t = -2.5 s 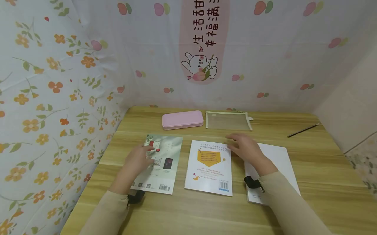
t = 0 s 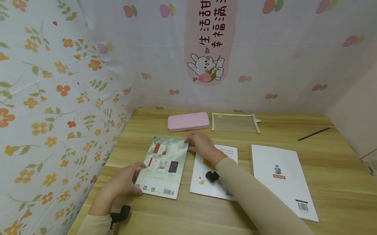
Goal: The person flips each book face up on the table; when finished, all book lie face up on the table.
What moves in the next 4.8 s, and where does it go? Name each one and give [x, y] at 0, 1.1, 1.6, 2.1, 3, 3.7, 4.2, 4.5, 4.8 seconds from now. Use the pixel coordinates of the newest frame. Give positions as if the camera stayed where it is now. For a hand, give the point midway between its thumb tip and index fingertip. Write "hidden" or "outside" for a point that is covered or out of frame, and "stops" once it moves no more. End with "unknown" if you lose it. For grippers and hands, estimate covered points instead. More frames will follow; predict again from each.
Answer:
pale green and white book with dark cover picture: [164, 165] [162, 150] [158, 141] [154, 134] [156, 144] [159, 160] [160, 163] stops
left hand: [145, 181] [139, 170] [130, 156] [119, 149] [126, 156] [134, 181] [133, 179] [134, 162] [135, 154]
right hand: [188, 146] [192, 141] [193, 136] [192, 128] [188, 131] [181, 145] [184, 157] [187, 166] [189, 174]

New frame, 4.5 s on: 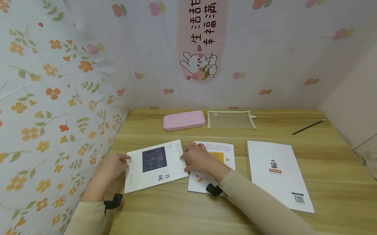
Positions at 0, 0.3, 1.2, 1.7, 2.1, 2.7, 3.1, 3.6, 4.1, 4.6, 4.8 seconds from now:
left hand: [130, 163] [130, 154] [127, 161] [128, 168] [131, 172] [133, 180] [143, 168] [168, 164] [190, 171] [198, 180] [199, 183]
right hand: [184, 165] [185, 173] [184, 167] [185, 156] [184, 148] [182, 144] [188, 144] [209, 144] [234, 147] [237, 151] [236, 151]

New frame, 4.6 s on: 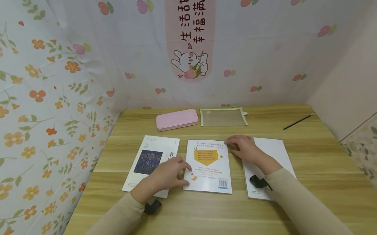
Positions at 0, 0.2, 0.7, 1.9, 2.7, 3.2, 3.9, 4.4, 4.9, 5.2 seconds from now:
white book with orange bear cover: [207, 165] [207, 165] [207, 165] [206, 162] [205, 151] [204, 144] [202, 143] [202, 144] [199, 150] [200, 155]
left hand: [192, 178] [193, 181] [192, 181] [187, 181] [181, 173] [179, 166] [178, 163] [180, 166] [187, 175] [194, 183]
right hand: [230, 148] [229, 148] [227, 149] [230, 145] [231, 135] [232, 129] [229, 124] [224, 125] [216, 128] [211, 131]

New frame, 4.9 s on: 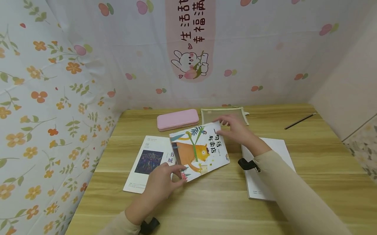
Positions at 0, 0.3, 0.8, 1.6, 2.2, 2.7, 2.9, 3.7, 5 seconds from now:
white book with orange bear cover: [200, 150] [201, 155] [205, 163] [206, 165] [206, 165] [207, 166] [207, 166] [210, 164] [211, 164]
left hand: [187, 176] [195, 183] [205, 193] [178, 165] [178, 167] [181, 173] [182, 178] [189, 184] [233, 177]
right hand: [217, 128] [211, 131] [210, 138] [224, 154] [231, 162] [232, 158] [231, 155] [230, 149] [287, 147]

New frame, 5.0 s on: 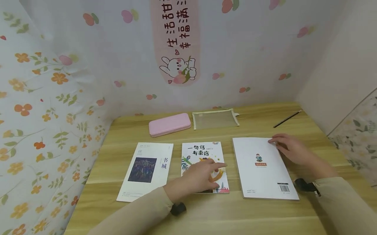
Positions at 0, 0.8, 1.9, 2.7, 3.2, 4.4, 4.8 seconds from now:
large book with garden cover and white back: [263, 166] [263, 166] [263, 166] [263, 162] [260, 155] [257, 142] [258, 149]
left hand: [226, 178] [248, 188] [246, 189] [240, 185] [236, 178] [233, 164] [237, 168]
right hand: [276, 146] [276, 145] [278, 144] [284, 141] [286, 134] [284, 122] [280, 131]

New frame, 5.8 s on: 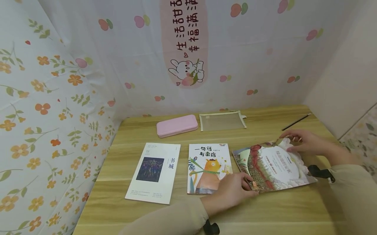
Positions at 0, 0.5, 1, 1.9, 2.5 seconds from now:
left hand: [259, 188] [258, 190] [242, 161] [242, 165] [251, 184]
right hand: [286, 144] [284, 147] [300, 166] [306, 166] [294, 152]

